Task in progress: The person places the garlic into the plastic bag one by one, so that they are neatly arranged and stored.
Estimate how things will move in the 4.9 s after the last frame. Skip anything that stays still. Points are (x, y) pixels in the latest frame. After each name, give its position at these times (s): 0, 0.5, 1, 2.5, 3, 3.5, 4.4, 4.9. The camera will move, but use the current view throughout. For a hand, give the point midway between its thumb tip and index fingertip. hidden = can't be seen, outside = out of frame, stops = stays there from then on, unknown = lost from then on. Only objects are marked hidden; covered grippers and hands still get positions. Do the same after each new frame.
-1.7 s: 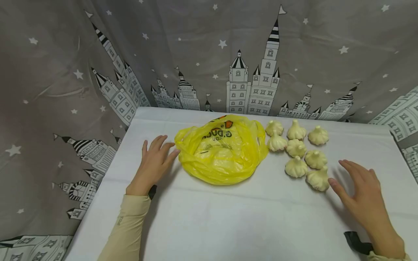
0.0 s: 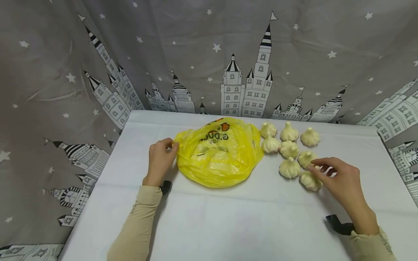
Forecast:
white garlic bulb: (310, 181) (309, 181) (317, 178) (250, 148) (228, 139) (215, 140) (208, 143) (207, 141)
right hand: (303, 166) (301, 169) (310, 167) (241, 137) (219, 130) (204, 131) (199, 133) (199, 139)

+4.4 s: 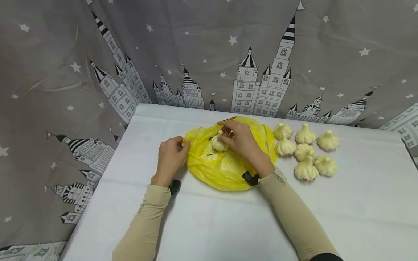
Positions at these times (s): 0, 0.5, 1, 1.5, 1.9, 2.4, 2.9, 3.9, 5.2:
white garlic bulb: (306, 170) (306, 170) (306, 170) (306, 170) (306, 170) (306, 170) (306, 170) (304, 172) (294, 166)
right hand: (210, 132) (209, 138) (217, 135) (230, 145) (259, 155) (294, 157) (300, 160) (301, 161) (290, 156)

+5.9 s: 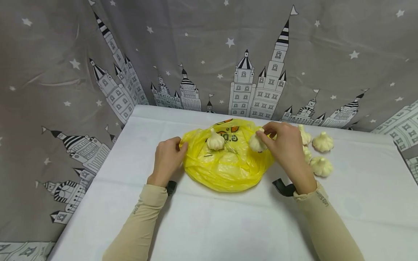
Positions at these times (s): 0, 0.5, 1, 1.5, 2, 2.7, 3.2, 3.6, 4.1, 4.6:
white garlic bulb: (258, 142) (240, 132) (231, 134) stops
right hand: (252, 133) (235, 122) (225, 124) (223, 127) (225, 127) (233, 136) (252, 143) (268, 150) (299, 162) (326, 159)

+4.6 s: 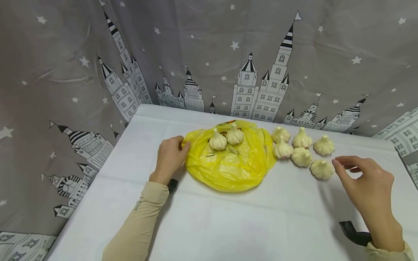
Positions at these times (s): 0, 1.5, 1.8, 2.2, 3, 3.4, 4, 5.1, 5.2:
white garlic bulb: (322, 169) (318, 171) (318, 171) (320, 172) (320, 163) (311, 154) (287, 138) (254, 131) (253, 131)
right hand: (327, 161) (312, 163) (312, 163) (314, 164) (317, 155) (308, 146) (283, 128) (246, 122) (245, 123)

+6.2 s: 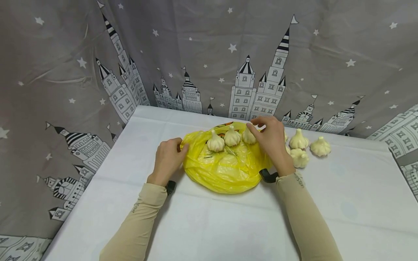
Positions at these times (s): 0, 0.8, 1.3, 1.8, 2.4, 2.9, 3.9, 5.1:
white garlic bulb: (299, 158) (299, 158) (299, 158) (299, 158) (299, 158) (299, 157) (304, 158) (245, 147)
right hand: (241, 123) (260, 134) (295, 144) (304, 145) (298, 154) (295, 154) (302, 153) (241, 141)

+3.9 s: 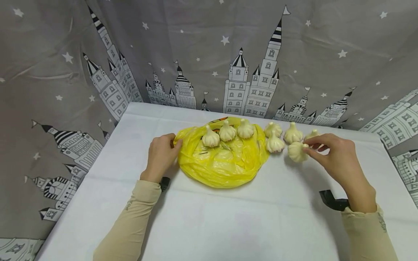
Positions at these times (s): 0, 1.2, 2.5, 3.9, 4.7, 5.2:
white garlic bulb: (297, 152) (238, 142) (198, 150) stops
right hand: (295, 147) (234, 136) (190, 143) (190, 142) (225, 139) (260, 135)

